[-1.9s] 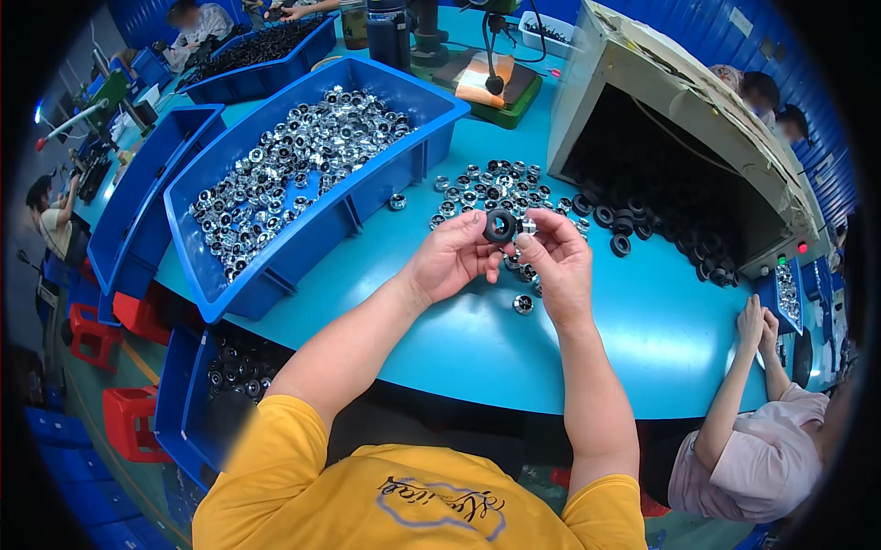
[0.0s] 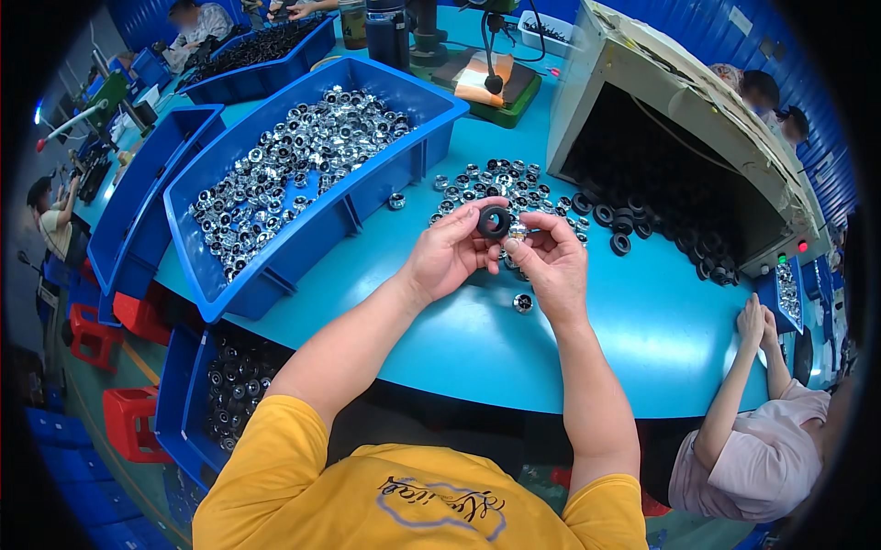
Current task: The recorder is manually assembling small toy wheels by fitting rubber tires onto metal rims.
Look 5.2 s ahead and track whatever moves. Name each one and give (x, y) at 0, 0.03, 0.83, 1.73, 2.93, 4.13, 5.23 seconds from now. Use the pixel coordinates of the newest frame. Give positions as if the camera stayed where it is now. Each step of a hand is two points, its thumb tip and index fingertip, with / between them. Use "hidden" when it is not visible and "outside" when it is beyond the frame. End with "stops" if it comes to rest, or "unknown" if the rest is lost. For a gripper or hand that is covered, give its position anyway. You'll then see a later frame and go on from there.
left hand: (471, 206)/(502, 203) (471, 207)/(502, 203) (497, 233)/(486, 194) (497, 240)/(490, 193) (503, 242)/(503, 202) (471, 204)/(504, 208) (492, 223)/(503, 212)

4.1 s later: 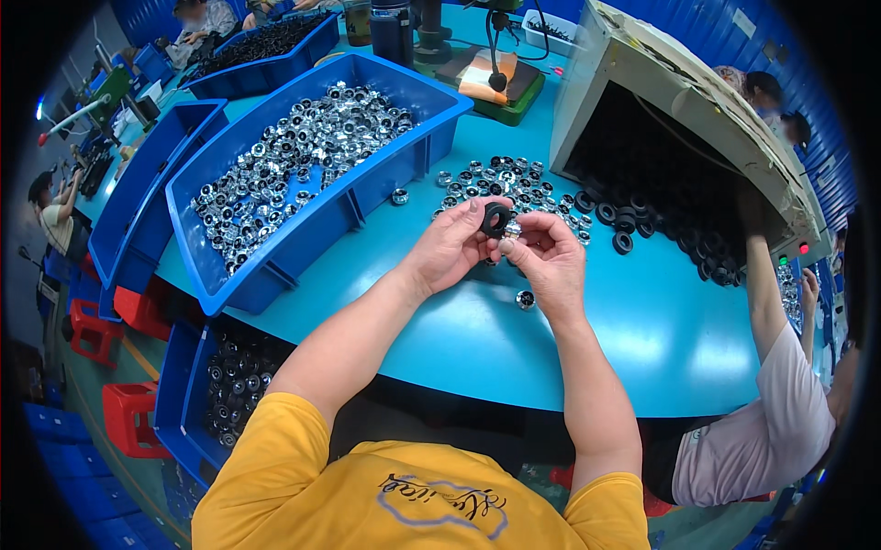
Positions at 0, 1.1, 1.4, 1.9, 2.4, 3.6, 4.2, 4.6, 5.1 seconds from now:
black rubber tire: (496, 220) (488, 215) (494, 223) (506, 225) (517, 235) hidden hidden (505, 239) (503, 239)
left hand: (475, 200)/(507, 205) (495, 219)/(506, 209) (499, 225)/(506, 215) (512, 239)/(522, 214) (518, 254)/(523, 210) (504, 255)/(520, 225) (505, 249)/(520, 221) (513, 261)/(525, 222) (508, 255)/(519, 220)
right hand: (505, 244)/(519, 223) (504, 240)/(519, 212) (499, 242)/(496, 222) (512, 232)/(506, 222) (518, 234)/(517, 224) (505, 238)/(509, 229) stops

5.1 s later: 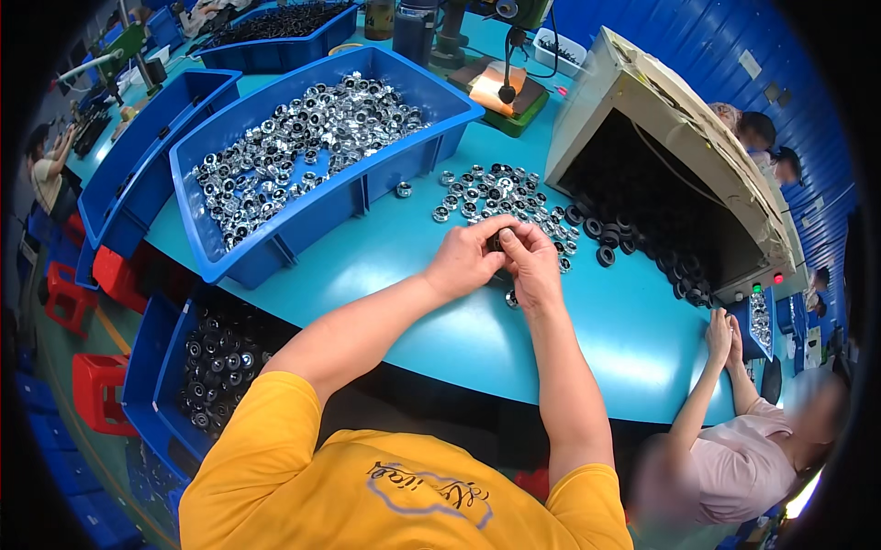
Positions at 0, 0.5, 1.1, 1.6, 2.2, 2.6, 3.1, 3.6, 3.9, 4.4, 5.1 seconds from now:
black rubber tire: (498, 241) (499, 240) (503, 234) (505, 238) (507, 237) (506, 242) (503, 238) (503, 236) (503, 240) (500, 222) (508, 223)
left hand: (501, 256)/(515, 225) (499, 259)/(515, 230) (505, 245)/(521, 221) (501, 235)/(522, 223) (507, 249)/(522, 222) (497, 250)/(519, 223) (504, 254)/(522, 226) (504, 250)/(520, 222) (505, 249)/(524, 222) (497, 219)/(509, 208) (506, 245)/(515, 209)
right hand: (502, 233)/(505, 228) (500, 237)/(504, 230) (515, 233)/(511, 223) (512, 237)/(512, 226) (514, 233)/(513, 227) (510, 234)/(510, 228) (506, 237)/(511, 228) (510, 234)/(511, 224) (511, 235)/(509, 224) (510, 235)/(510, 220) (521, 227)/(516, 213)

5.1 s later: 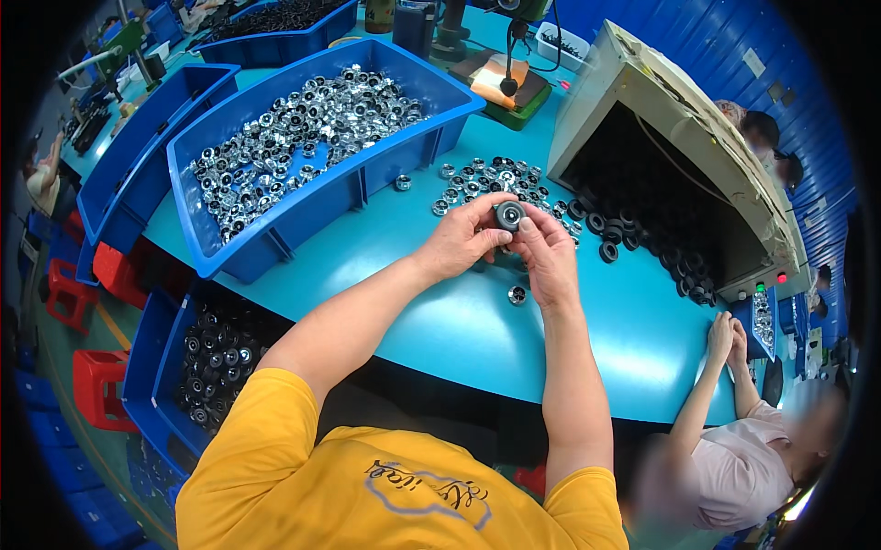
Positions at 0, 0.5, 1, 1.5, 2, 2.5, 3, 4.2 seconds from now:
black rubber tire: (509, 216) (508, 217) (505, 215) (248, 337) hidden hidden hidden hidden
black rubber tire: (607, 252) (607, 252) (607, 252) (607, 252) (607, 252) (607, 252) (636, 243) (626, 267)
left hand: (507, 239)/(516, 202) (505, 239)/(517, 203) (499, 222)/(513, 199) (255, 358)/(261, 337) (247, 343)/(250, 324) (508, 262)/(521, 250) (490, 220)/(497, 213) (502, 241)/(513, 235)
right hand: (522, 221)/(518, 206) (522, 222)/(518, 205) (541, 213)/(534, 203) (466, 222)/(461, 210) (447, 195)/(448, 185) (616, 248)/(621, 241) (584, 211)/(594, 185) (632, 230)/(654, 215)

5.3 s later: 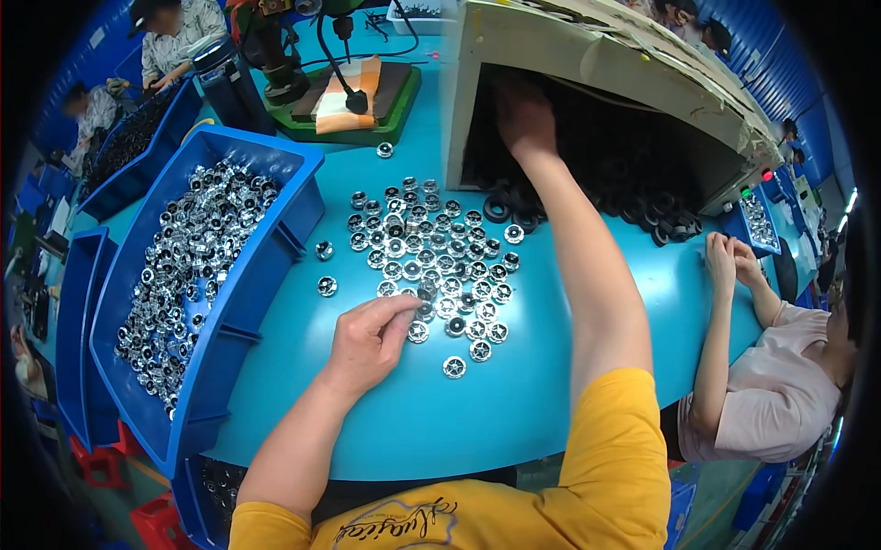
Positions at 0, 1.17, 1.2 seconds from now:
chrome wheel rim: hidden (511, 166) (510, 146)
right hand: (498, 98)/(500, 87) (497, 175)/(502, 153) (496, 149)/(502, 127)

